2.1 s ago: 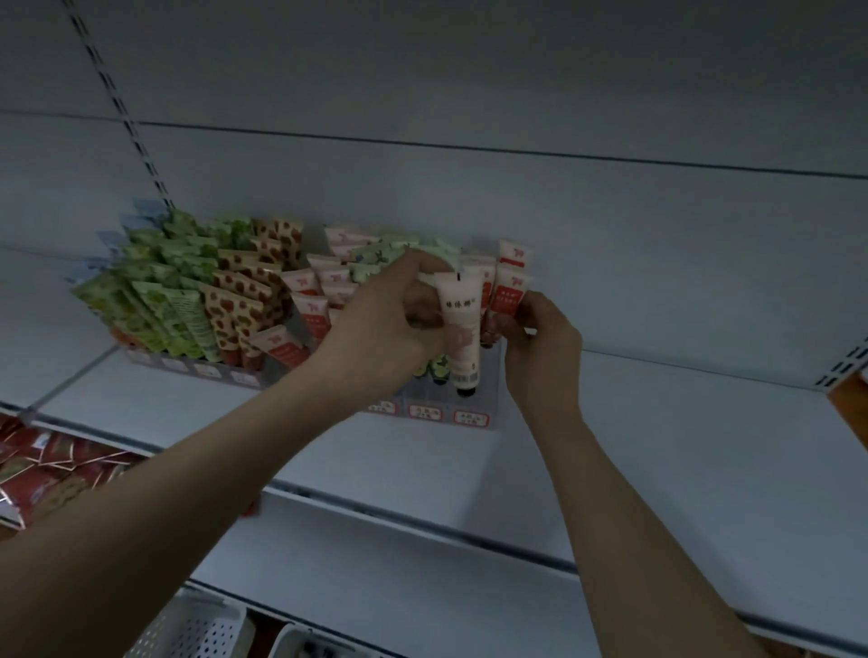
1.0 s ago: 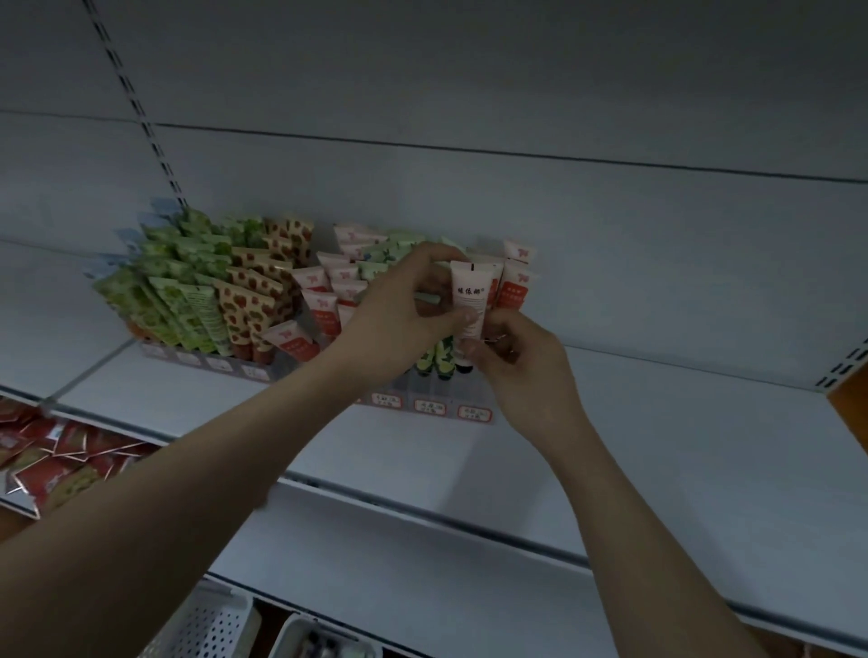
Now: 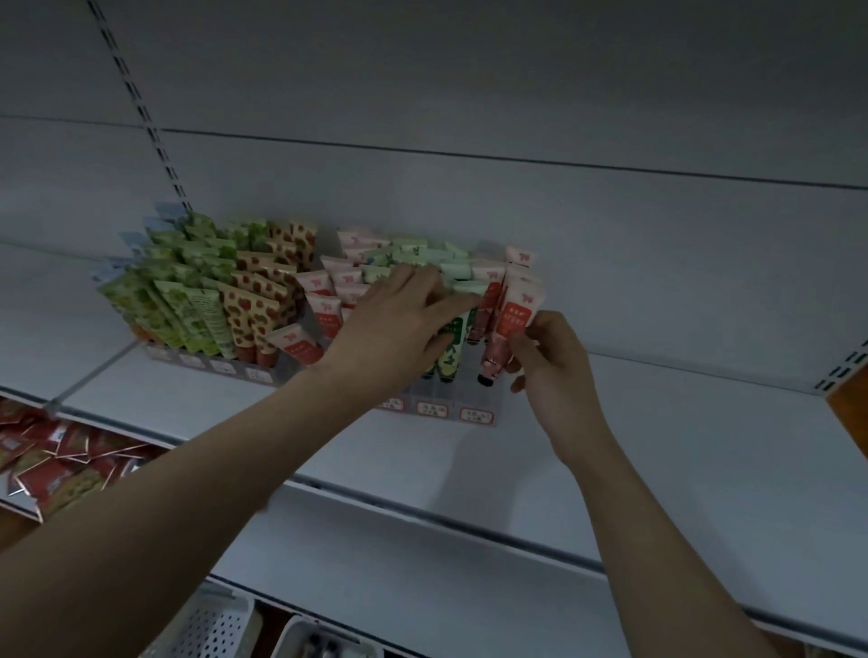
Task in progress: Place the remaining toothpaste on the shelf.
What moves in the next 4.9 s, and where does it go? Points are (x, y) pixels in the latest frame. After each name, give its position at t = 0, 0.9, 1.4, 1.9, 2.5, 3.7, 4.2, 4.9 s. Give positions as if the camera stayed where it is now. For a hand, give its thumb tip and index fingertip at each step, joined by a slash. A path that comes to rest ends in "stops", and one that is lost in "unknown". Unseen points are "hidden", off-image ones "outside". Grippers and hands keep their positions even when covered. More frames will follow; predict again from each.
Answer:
pink and red tube: (510, 328) (481, 320) stops
pink and red tube: hidden hidden hidden hidden hidden outside outside (340, 629)
pink and red tube: hidden hidden hidden hidden hidden hidden outside (234, 540)
left hand: (440, 330)/(467, 291) (436, 327)/(459, 280) (439, 328)/(457, 287) (419, 342)/(442, 301) (291, 605)/(284, 577) outside outside (230, 472)/(270, 505)
right hand: (515, 332)/(513, 324) (494, 326)/(477, 315) (491, 327)/(475, 323) (529, 322)/(523, 320) (257, 591)/(290, 614) outside outside (340, 587)/(300, 583)

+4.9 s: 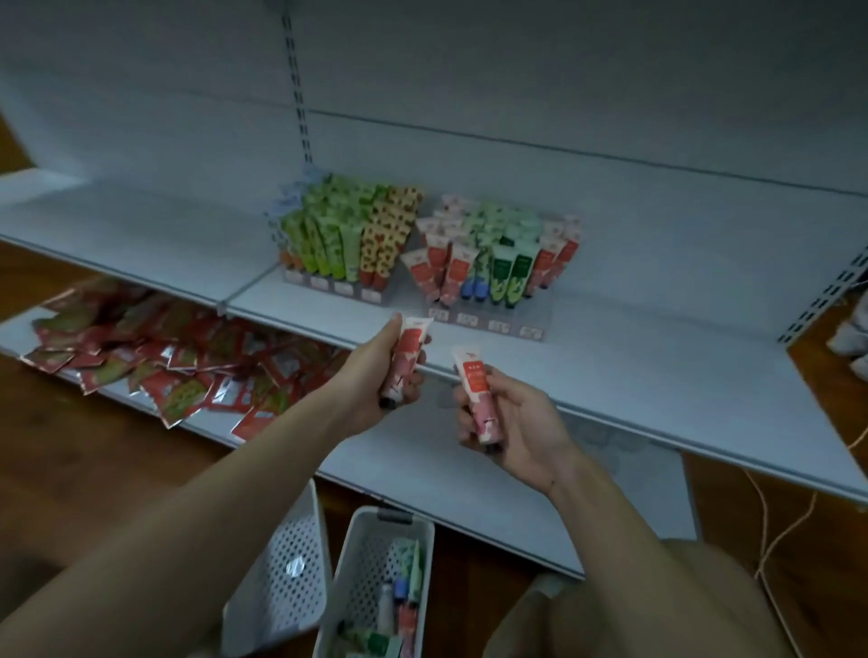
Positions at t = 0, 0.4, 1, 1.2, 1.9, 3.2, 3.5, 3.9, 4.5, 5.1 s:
pink and red tube: (479, 396) (602, 270) (574, 260) (567, 264) (562, 262) (571, 254) stops
pink and red tube: (404, 360) (495, 283) (513, 289) (519, 296) (516, 305) (552, 272) (539, 280) (542, 279) (545, 278) (552, 271)
left hand: (404, 319)/(427, 341) (496, 272)/(503, 268) (516, 278)/(524, 267) (521, 289)/(530, 281) (518, 294)/(528, 285) (501, 335)/(514, 317) (497, 339)/(517, 318) (497, 344)/(516, 320) (495, 343)/(512, 320) (389, 420)/(397, 416)
right hand: (478, 377)/(455, 373) (603, 254)/(602, 255) (575, 267)/(578, 254) (568, 274)/(568, 261) (564, 268)/(561, 260) (551, 279)/(554, 269) (541, 287)/(538, 279) (543, 288)/(536, 284) (550, 280)/(555, 282) (416, 366)/(421, 382)

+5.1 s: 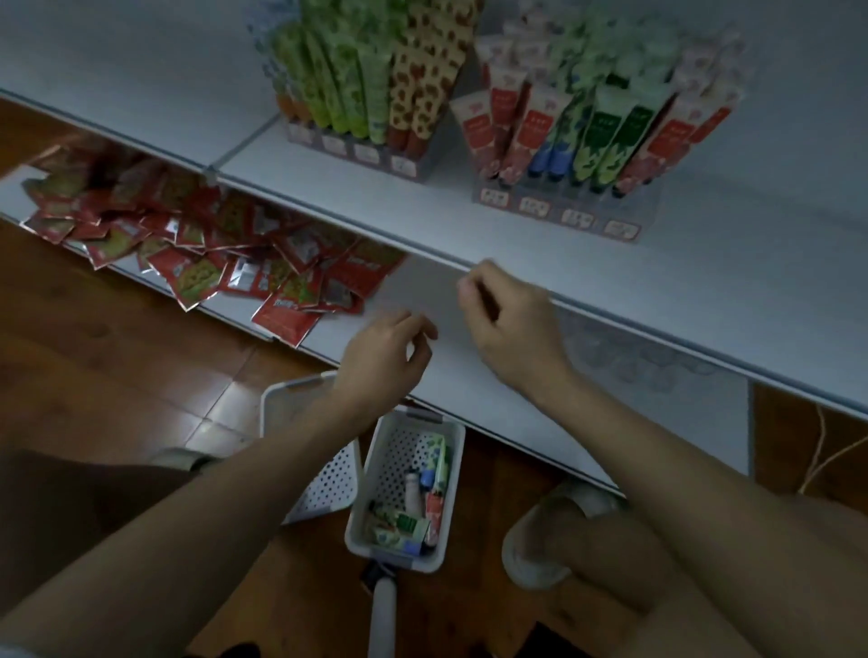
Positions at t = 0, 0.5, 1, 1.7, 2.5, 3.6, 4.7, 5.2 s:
green tube with dark green label: (397, 521) (397, 521) (399, 487) (495, 350) (684, 140) (618, 148) (619, 103) (619, 103)
green and blue patterned tube: (395, 541) (395, 541) (390, 489) (378, 336) (517, 198) (547, 206) (600, 150) (613, 141)

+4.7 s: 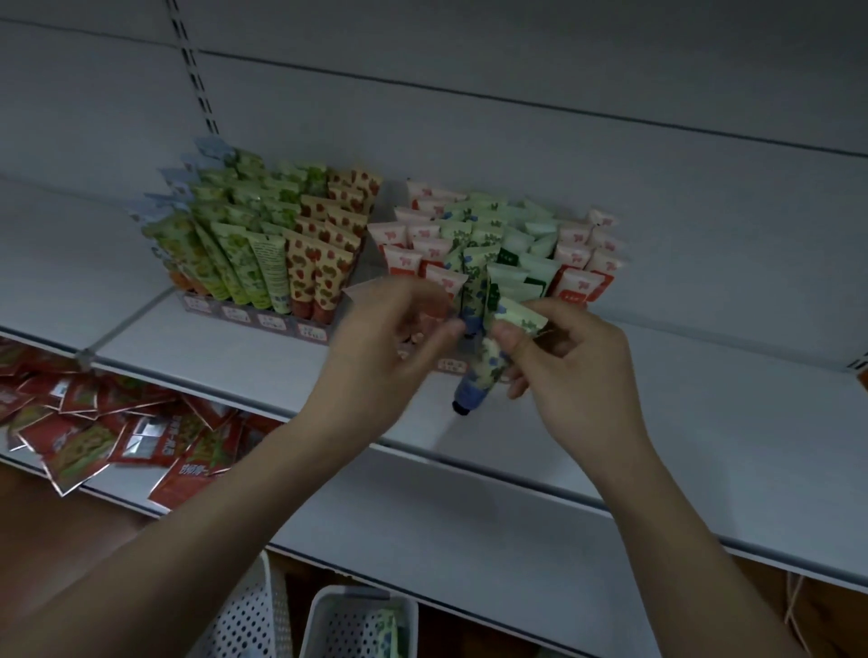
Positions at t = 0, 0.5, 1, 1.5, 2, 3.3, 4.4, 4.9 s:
green and blue patterned tube: (494, 355) (506, 350) (489, 340) (448, 311) (436, 313) hidden hidden (414, 317)
left hand: (452, 321)/(443, 309) (364, 293)/(405, 247) (422, 272)/(423, 260) (422, 272)/(426, 250) (424, 268)/(422, 249) (314, 199)/(337, 211) (391, 320)/(393, 315) (395, 321)/(397, 312)
right hand: (499, 322)/(498, 316) (508, 321)/(511, 315) (505, 323)/(505, 308) (469, 283)/(460, 276) (477, 286)/(462, 291) (399, 267)/(386, 267) (417, 262)/(405, 275) (410, 316)/(440, 280)

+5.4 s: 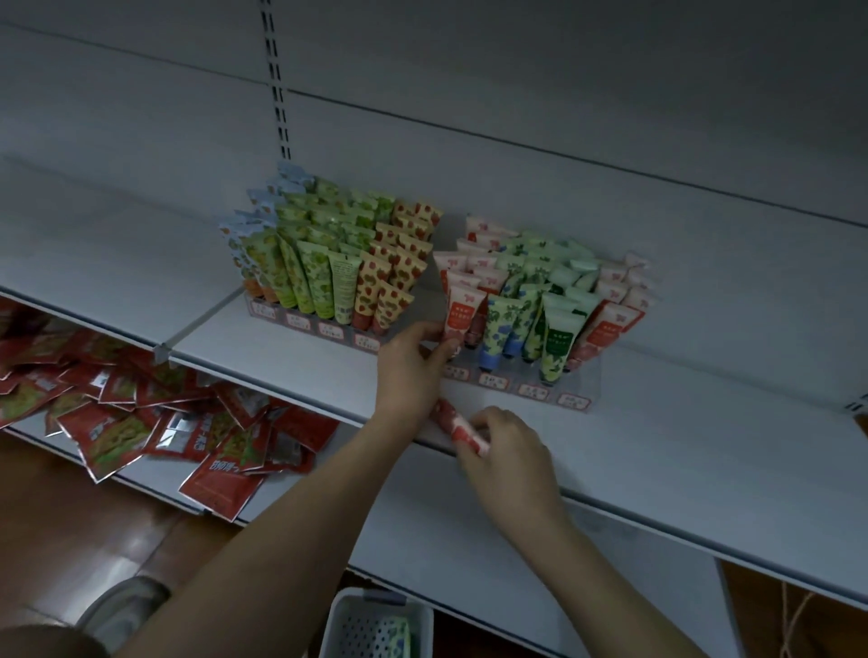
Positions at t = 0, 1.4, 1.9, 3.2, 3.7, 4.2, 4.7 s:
pink and red tube: (460, 429) (468, 323) stops
green and blue patterned tube: hidden outside outside (373, 634) (433, 644) (527, 528) (534, 343)
pink and red tube: hidden hidden hidden outside (363, 625) (419, 468) (485, 411)
left hand: (451, 340)/(446, 333) (441, 341)/(444, 340) (447, 338)/(431, 321) outside (366, 625)/(387, 609) (424, 475)/(433, 475) (467, 413)/(494, 373)
right hand: (461, 431)/(467, 426) (490, 286)/(480, 283) (503, 286)/(503, 277) outside/(387, 647) (436, 639)/(425, 636) (529, 498)/(519, 501) (554, 318)/(556, 304)

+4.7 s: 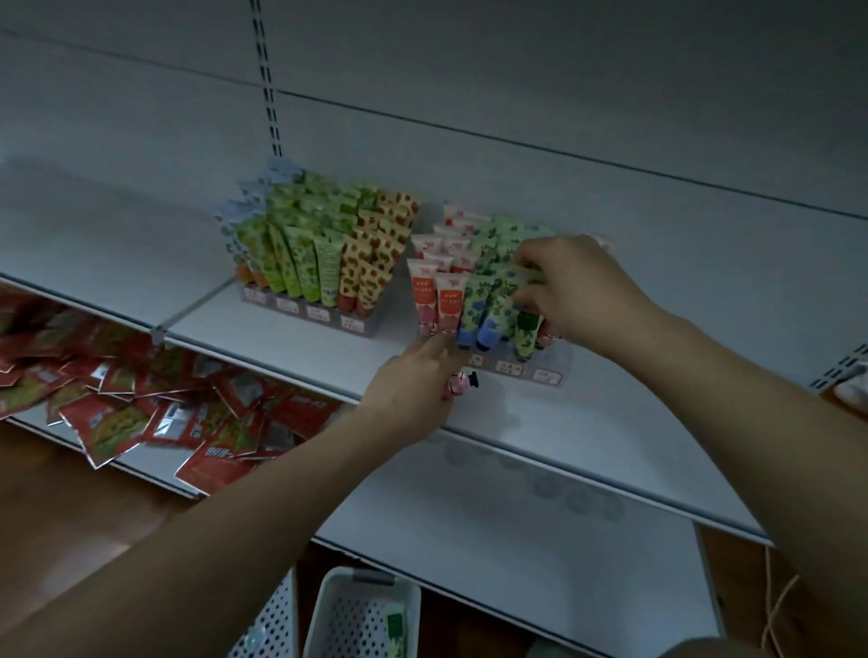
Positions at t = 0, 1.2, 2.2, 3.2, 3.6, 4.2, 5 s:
pink and red tube: (460, 384) (465, 382) (459, 355) (607, 359) (607, 313) (589, 319) (576, 320)
left hand: (443, 386)/(469, 350) (453, 380)/(476, 331) (483, 355)/(476, 351) (561, 380)/(550, 365) (552, 407)/(559, 364) (544, 412)/(554, 373) (548, 409)/(553, 380)
right hand: (517, 291)/(520, 279) (520, 288)/(514, 293) (500, 238)/(504, 253) (643, 352)/(631, 353) (626, 298)/(627, 293) (584, 325)/(596, 294) (583, 332)/(577, 292)

